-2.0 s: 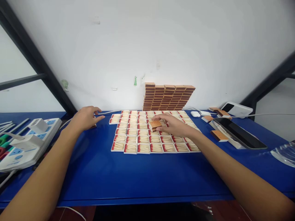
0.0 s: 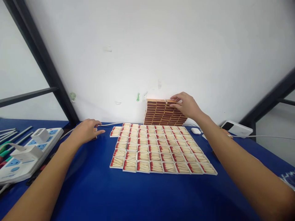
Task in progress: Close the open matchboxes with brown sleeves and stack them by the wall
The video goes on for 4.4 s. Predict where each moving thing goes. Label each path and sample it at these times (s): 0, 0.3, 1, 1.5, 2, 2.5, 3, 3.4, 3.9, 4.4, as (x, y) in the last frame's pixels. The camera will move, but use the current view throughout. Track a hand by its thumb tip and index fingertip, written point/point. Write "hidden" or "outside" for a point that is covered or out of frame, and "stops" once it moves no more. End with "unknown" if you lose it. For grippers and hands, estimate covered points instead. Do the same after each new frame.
brown matchbox sleeve: hidden (95, 132) (97, 141) (132, 149) (135, 152) (135, 154) (140, 144) (145, 151) (157, 141) (162, 137)
brown matchbox sleeve: hidden hidden (99, 136) (134, 143) stops
open tray of matches: hidden hidden hidden hidden hidden hidden hidden (139, 155) (135, 141) (113, 139)
left hand: (104, 130)/(101, 126) (100, 137)/(99, 126) (98, 143)/(102, 128) (131, 155)/(136, 133) (133, 157)/(128, 150) (132, 158)/(132, 152) (138, 149)/(137, 143) (146, 155)/(146, 147) (133, 145)/(131, 138) (113, 142)/(111, 138)
right hand: (168, 103)/(169, 99) (175, 114)/(174, 110) (177, 129)/(173, 130) (172, 132)/(170, 134) (167, 137)/(166, 140) (166, 138)/(165, 140) (157, 140)/(157, 141) (147, 151)/(151, 157) (160, 138)/(166, 146) (164, 135)/(170, 142)

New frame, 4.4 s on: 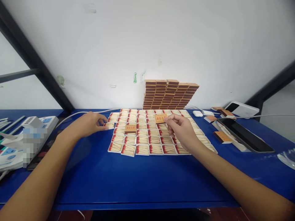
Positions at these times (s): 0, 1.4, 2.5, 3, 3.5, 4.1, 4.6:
brown matchbox sleeve: (161, 118) (194, 99) (184, 81) stops
brown matchbox sleeve: (131, 128) (129, 124) (135, 125) (143, 128) (143, 125) (153, 123) (163, 116)
left hand: (110, 128)/(108, 124) (129, 130)/(127, 122) (137, 132)/(135, 125) (144, 136)/(143, 123) (141, 131)/(141, 122) (138, 132)/(139, 121) unknown
right hand: (163, 117)/(169, 125) (200, 97)/(200, 103) (161, 114)/(162, 115) (146, 127)/(150, 127) (148, 127)/(147, 130) (156, 120)/(159, 128) (166, 114)/(169, 121)

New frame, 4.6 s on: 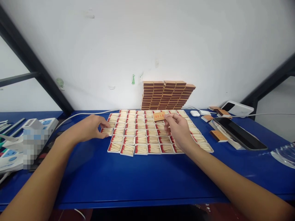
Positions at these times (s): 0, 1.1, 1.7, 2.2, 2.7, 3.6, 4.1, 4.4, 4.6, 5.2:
brown matchbox sleeve: (159, 117) (160, 116) (160, 117) (196, 85) (190, 83) stops
right hand: (163, 114)/(166, 121) (164, 115)/(167, 119) (164, 115)/(167, 120) (200, 85)/(203, 89) (194, 81)/(196, 85) (192, 83)/(200, 82) (181, 107)/(184, 108) (179, 110)/(183, 113) (180, 110)/(184, 115) (181, 112)/(180, 113)

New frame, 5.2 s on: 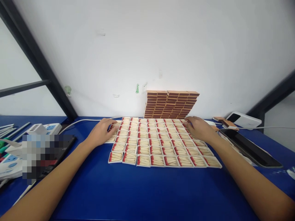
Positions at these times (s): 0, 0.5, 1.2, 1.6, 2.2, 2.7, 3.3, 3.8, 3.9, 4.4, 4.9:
grid of open match trays: (158, 142) (157, 142) (158, 142) (157, 142) (157, 142) (158, 143) (157, 144) (157, 145) (157, 145) (157, 149) (157, 149)
left hand: (119, 127)/(117, 125) (120, 126)/(119, 125) (125, 123)/(124, 119) (135, 122)/(133, 118) (137, 126)/(135, 121) (141, 124)/(138, 121) (143, 127)/(142, 120) (156, 129)/(151, 125) (157, 129)/(151, 125) (158, 133)/(151, 128) (137, 126)/(134, 120)
right hand: (185, 122)/(184, 122) (186, 122)/(182, 121) (183, 123)/(181, 123) (176, 124)/(172, 122) (175, 127)/(172, 124) (166, 126)/(164, 122) (165, 129)/(162, 124) (159, 129)/(158, 123) (159, 130)/(159, 124) (159, 133)/(158, 128) (173, 130)/(172, 123)

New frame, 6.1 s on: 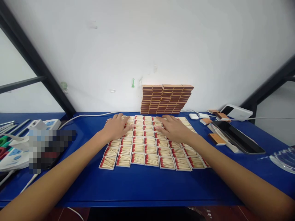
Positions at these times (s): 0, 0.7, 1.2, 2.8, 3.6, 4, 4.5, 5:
open tray of matches: (104, 135) (104, 135) (104, 135) (103, 141) stops
small white box: (194, 116) (194, 116) (194, 116) (194, 116) (187, 119) (184, 120) (181, 116) (178, 115)
left hand: (133, 125)/(129, 117) (140, 127)/(135, 120) (146, 127)/(140, 122) (119, 125)/(117, 117) (126, 124)/(126, 121) (123, 123)/(122, 120) stops
right hand: (157, 126)/(157, 117) (151, 128)/(151, 120) (148, 128)/(149, 121) (174, 125)/(172, 121) (179, 118)/(175, 117) (184, 122)/(180, 119) (182, 116)/(178, 116) (182, 114)/(178, 112)

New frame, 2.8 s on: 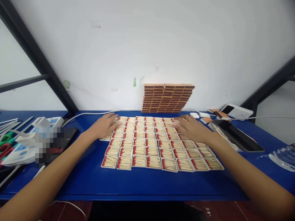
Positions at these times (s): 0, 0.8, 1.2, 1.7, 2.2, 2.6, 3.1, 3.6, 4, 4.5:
small white box: (195, 115) (188, 117) (185, 118) (182, 114) (179, 113) (180, 113) (180, 113) (181, 112) (180, 111) (167, 115)
left hand: (121, 123)/(119, 116) (127, 122)/(128, 119) (125, 121)/(124, 118) (124, 120)/(123, 118) (124, 120)/(123, 119) (123, 120)/(123, 120) (124, 120)/(123, 120) (124, 120)/(123, 120) (124, 120)/(123, 118) (136, 124)/(136, 119)
right hand: (175, 123)/(173, 119) (180, 117)/(176, 115) (185, 120)/(181, 118) (182, 114)/(179, 115) (183, 113)/(179, 110) (182, 115)/(178, 112) (181, 115)/(180, 112) (181, 115)/(180, 110) (181, 112)/(180, 108) (169, 117)/(166, 113)

